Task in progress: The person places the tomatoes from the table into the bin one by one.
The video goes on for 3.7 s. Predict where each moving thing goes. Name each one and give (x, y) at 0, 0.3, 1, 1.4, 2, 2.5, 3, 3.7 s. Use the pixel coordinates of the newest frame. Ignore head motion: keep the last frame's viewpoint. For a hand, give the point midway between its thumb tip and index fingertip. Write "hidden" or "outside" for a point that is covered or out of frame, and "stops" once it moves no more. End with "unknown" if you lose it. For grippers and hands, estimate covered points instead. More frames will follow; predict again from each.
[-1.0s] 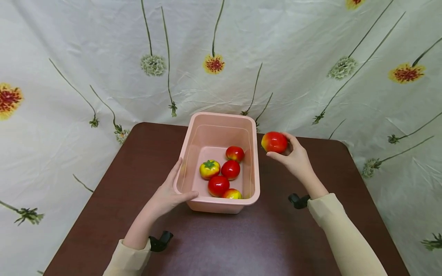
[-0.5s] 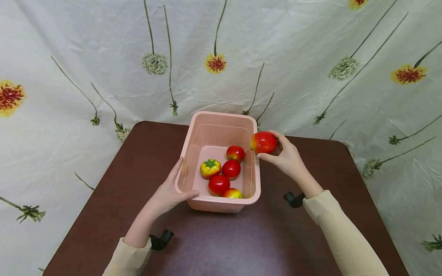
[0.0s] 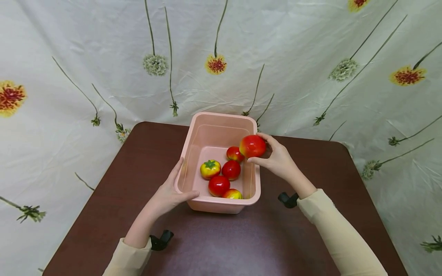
large red tomato with yellow patch: (253, 146) (250, 148) (243, 157) (242, 159) (236, 178) stops
right hand: (243, 146) (241, 147) (234, 156) (232, 159) (232, 160) (235, 154) (237, 151) (243, 149)

